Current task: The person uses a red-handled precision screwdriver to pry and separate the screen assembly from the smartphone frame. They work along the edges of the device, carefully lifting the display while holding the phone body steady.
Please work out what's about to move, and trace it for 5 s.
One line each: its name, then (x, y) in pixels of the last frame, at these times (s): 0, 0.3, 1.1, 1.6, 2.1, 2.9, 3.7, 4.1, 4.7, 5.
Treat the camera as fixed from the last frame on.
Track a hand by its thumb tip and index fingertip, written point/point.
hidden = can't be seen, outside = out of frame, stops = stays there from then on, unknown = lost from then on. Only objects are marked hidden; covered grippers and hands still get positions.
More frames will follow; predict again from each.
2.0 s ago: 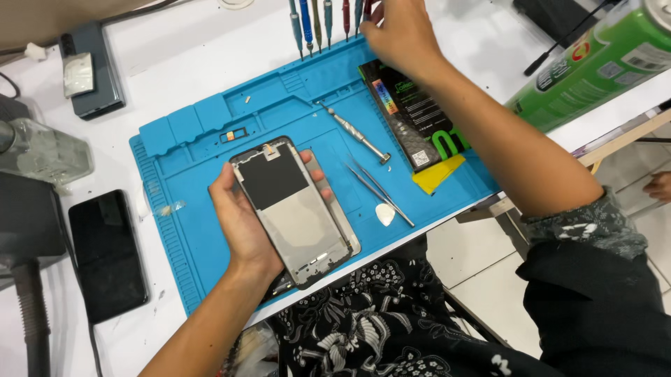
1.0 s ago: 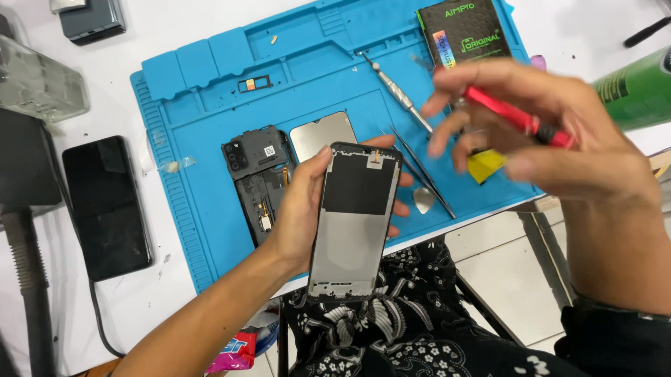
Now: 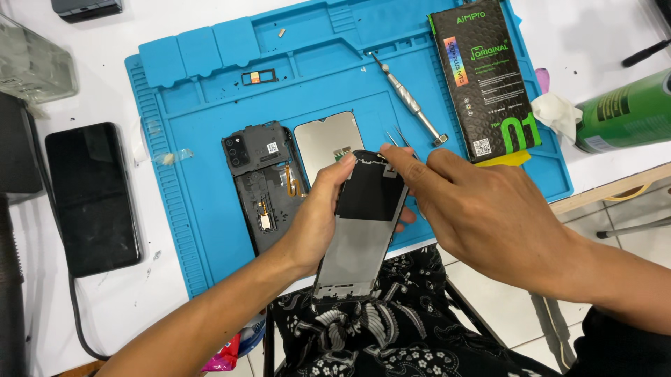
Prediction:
grey and black smartphone frame: (362, 225) (361, 226) (360, 228) (358, 228) (358, 228) (367, 254) (366, 263) (328, 200) (286, 166) (307, 170)
red-handled precision screwdriver: hidden hidden hidden hidden hidden (490, 152) (456, 164) (492, 182) (442, 217) (424, 217)
left hand: (350, 159)/(411, 164) (350, 162)/(407, 163) (346, 163)/(407, 167) (340, 172)/(394, 196) (340, 173)/(397, 200) (358, 189)/(431, 215) (380, 204)/(432, 219) (56, 104)/(253, 37) (190, 122)/(269, 91) (234, 119)/(298, 96)
right hand: (431, 199)/(390, 159) (438, 201)/(388, 158) (425, 201)/(388, 168) (414, 194)/(388, 170) (422, 185)/(386, 155) (422, 178)/(411, 135) (400, 192)/(378, 172) (458, 143)/(463, 160) (409, 223)/(395, 148) (426, 234)/(397, 192)

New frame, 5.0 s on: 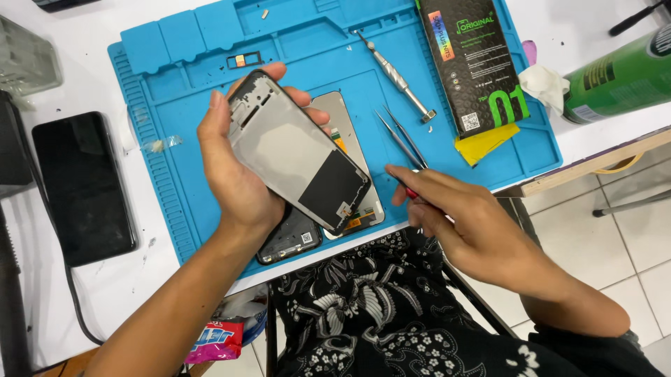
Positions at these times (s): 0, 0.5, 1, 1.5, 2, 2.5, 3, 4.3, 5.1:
red-handled precision screwdriver: (415, 196) (406, 203) (398, 210) hidden hidden hidden hidden hidden hidden
left hand: (219, 101)/(283, 77) (211, 95)/(281, 63) (210, 126)/(272, 76) (208, 142)/(270, 83) (211, 134)/(270, 85) (208, 128)/(267, 82) (209, 117)/(265, 75) (214, 123)/(263, 79) (218, 130)/(266, 80)
right hand: (417, 212)/(387, 172) (401, 228)/(378, 184) (405, 230)/(379, 187) (402, 229)/(380, 185) (400, 222)/(377, 181) (400, 220)/(375, 182) (396, 216)/(372, 179) (387, 209)/(365, 175) (391, 210)/(366, 175)

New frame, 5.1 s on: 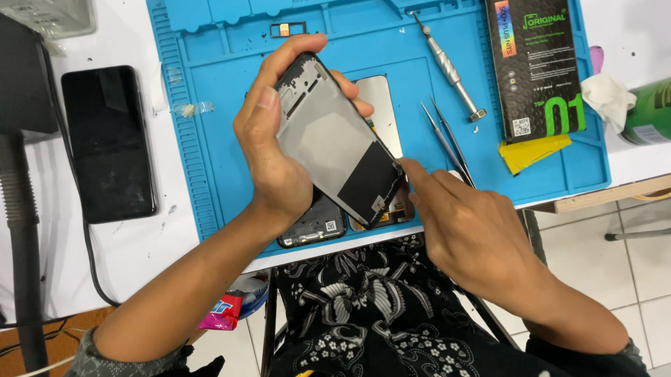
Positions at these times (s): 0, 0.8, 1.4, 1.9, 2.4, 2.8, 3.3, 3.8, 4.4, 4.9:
grey and black smartphone frame: (335, 140) (338, 142) (340, 143) (338, 146) stops
red-handled precision screwdriver: hidden hidden hidden hidden hidden hidden (375, 118) (439, 151) (522, 193) (494, 208)
left hand: (273, 99)/(325, 51) (276, 101)/(324, 48) (277, 115)/(320, 54) (273, 117)/(320, 54) (275, 115)/(323, 48) (274, 112)/(322, 44) (279, 110)/(323, 43) (253, 96)/(312, 38) (245, 85)/(320, 35) (242, 82)/(314, 35)
right hand: (424, 207)/(404, 167) (421, 201)/(401, 160) (400, 166)/(373, 125) (397, 161)/(374, 125) (393, 154)/(375, 132) (386, 149)/(385, 137) (380, 136)/(389, 133) (464, 115)/(442, 94) (461, 181)/(458, 197) (438, 212)/(432, 195)

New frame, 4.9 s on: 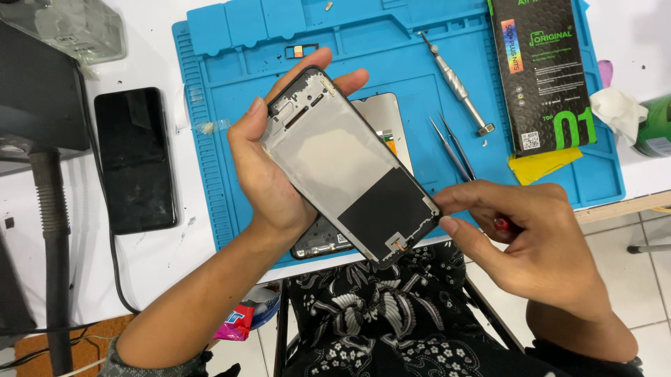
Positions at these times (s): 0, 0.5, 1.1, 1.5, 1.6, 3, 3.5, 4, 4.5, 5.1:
grey and black smartphone frame: (350, 168) (352, 173) (346, 172) (348, 183) (345, 181) (344, 179) (338, 162) (349, 154) (342, 157) (340, 155)
red-handled precision screwdriver: (502, 224) (470, 219) (478, 214) (460, 208) (460, 208) (464, 210) (472, 186) (423, 195) (440, 183) (467, 165)
left hand: (261, 108)/(326, 63) (262, 109)/(329, 66) (258, 111)/(327, 64) (272, 120)/(341, 75) (271, 120)/(341, 76) (273, 124)/(339, 81) (273, 126)/(323, 76) (290, 110)/(330, 77) (310, 123)/(334, 82) (302, 122)/(331, 78)
right hand: (447, 228)/(441, 211) (434, 203)/(448, 228) (430, 211)/(421, 201) (426, 185)/(449, 218) (443, 180)/(425, 201) (422, 193)/(421, 208) (452, 190)/(434, 146) (429, 214)/(415, 176) (414, 194)/(399, 156) (455, 160)/(448, 130)

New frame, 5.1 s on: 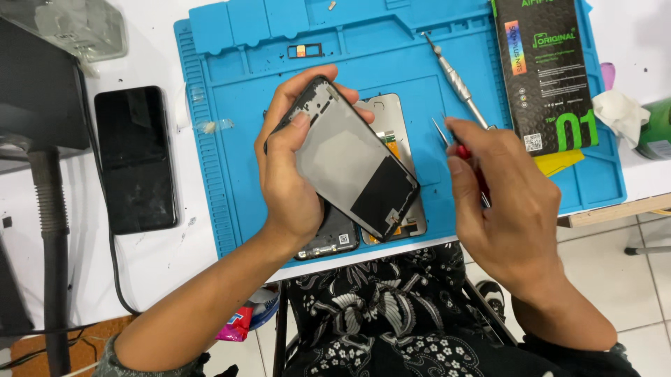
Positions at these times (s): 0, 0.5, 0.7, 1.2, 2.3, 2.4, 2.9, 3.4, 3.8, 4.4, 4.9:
grey and black smartphone frame: (344, 157) (347, 152) (349, 154) (348, 155) (357, 155) (356, 155) (356, 158) (356, 159) (357, 182) (361, 191) (362, 196)
red-handled precision screwdriver: (470, 168) hidden hidden hidden hidden hidden (391, 161) (405, 164) (436, 169) (448, 170) (462, 156)
left hand: (306, 123)/(335, 79) (316, 122)/(330, 79) (322, 129)/(322, 68) (325, 144)/(324, 80) (330, 151)/(328, 82) (330, 150)/(325, 83) (330, 151)/(329, 83) (331, 148)/(328, 84) (322, 150)/(342, 88) (333, 154)/(360, 94) (337, 162)/(370, 105)
right hand: (458, 162)/(451, 132) (431, 204)/(414, 166) (426, 207)/(412, 167) (421, 199)/(405, 157) (404, 182)/(391, 142) (407, 189)/(396, 148) (400, 178)/(390, 140) (396, 179)/(395, 139) (399, 169)/(449, 196) (405, 186)/(398, 180) (418, 146)/(407, 172)

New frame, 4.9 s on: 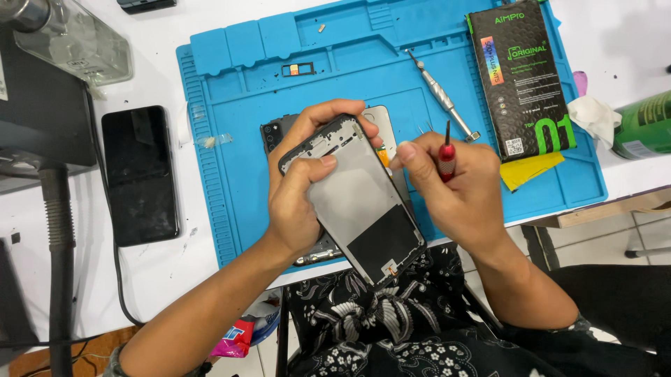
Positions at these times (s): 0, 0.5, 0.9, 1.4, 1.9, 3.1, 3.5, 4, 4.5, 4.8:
grey and black smartphone frame: (353, 201) (346, 197) (342, 203) (355, 206) (353, 203) (352, 204) (353, 204) (361, 214) (362, 225) (364, 222)
red-handled precision screwdriver: (447, 161) (426, 173) (444, 164) (413, 172) (431, 179) (433, 178) (438, 152) (430, 144) (471, 119) (471, 139)
left hand: (329, 170)/(358, 117) (325, 170)/(354, 119) (322, 172)/(361, 120) (335, 176)/(370, 126) (335, 174)/(370, 125) (337, 172)/(369, 123) (337, 173)/(372, 124) (351, 188)/(387, 117) (352, 193)/(396, 128) (351, 193)/(396, 122)
right hand: (405, 153)/(397, 179) (381, 171)/(390, 191) (402, 155)/(393, 179) (386, 161)/(414, 200) (394, 177)/(394, 190) (398, 153)/(402, 164) (405, 143)/(437, 178) (395, 136)/(391, 154) (433, 115)/(426, 141) (412, 146)/(416, 144)

